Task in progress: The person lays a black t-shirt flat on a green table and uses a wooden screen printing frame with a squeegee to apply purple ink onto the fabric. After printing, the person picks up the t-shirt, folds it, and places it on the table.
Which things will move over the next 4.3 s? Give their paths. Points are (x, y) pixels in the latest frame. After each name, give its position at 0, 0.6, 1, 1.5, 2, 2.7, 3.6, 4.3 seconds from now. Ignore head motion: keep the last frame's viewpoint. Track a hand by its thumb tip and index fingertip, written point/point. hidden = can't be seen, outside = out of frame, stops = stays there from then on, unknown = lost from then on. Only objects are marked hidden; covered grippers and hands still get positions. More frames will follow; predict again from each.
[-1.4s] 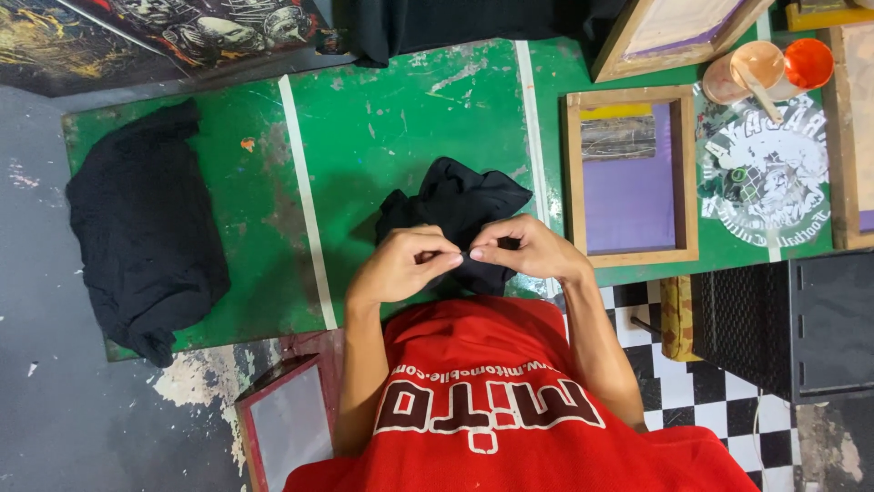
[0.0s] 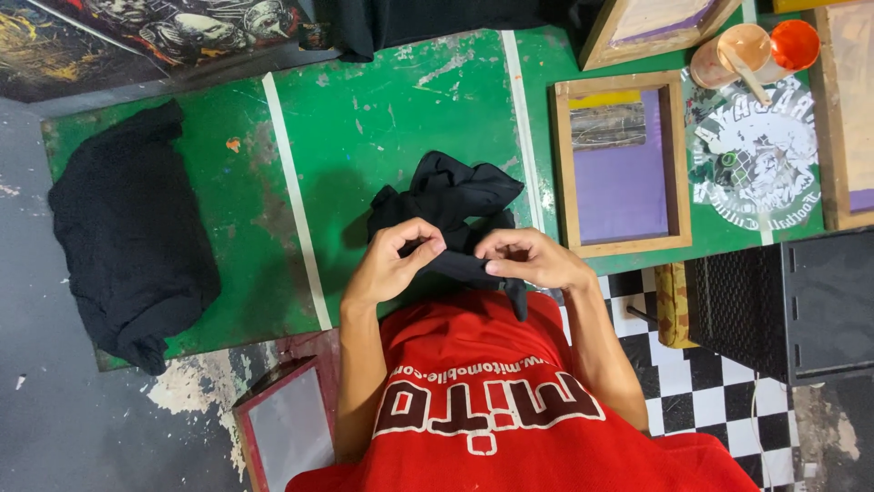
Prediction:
black t-shirt: (451, 219) (450, 208) (445, 212) (449, 216) (446, 207) (456, 201) (458, 210) (450, 192)
left hand: (445, 244)/(450, 244) (444, 254)/(454, 252) (418, 243)/(426, 248) (419, 284)/(410, 279) (425, 263)/(407, 270) (420, 202)/(430, 188) (440, 252)/(432, 242) (416, 204)/(424, 200)
right hand: (486, 267)/(482, 268) (455, 262)/(448, 240) (463, 252)/(458, 245) (537, 171)/(537, 170) (437, 231)/(437, 231) (466, 266)/(462, 220) (470, 178)/(478, 178) (449, 220)/(453, 202)

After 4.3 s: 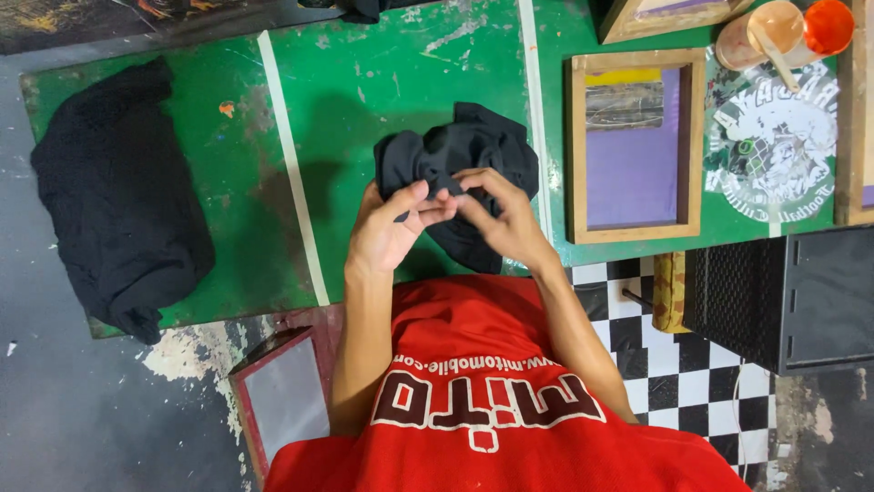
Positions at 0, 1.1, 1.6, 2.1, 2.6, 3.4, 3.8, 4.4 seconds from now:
black t-shirt: (457, 175) (473, 214) (447, 201) (451, 206) (459, 196) (482, 195) (465, 198) (479, 213)
left hand: (421, 187)/(430, 182) (473, 189)/(462, 180) (441, 178)/(431, 187) (420, 185)/(409, 199) (458, 181)/(411, 174) (479, 193)/(442, 188) (433, 136)/(407, 143) (456, 164)/(447, 143)
right hand: (455, 205)/(459, 186) (486, 160)/(503, 142) (482, 166)/(507, 133) (504, 135)/(517, 109) (489, 175)/(487, 166) (549, 176)/(549, 178) (495, 248)/(496, 250) (485, 202)/(482, 139)

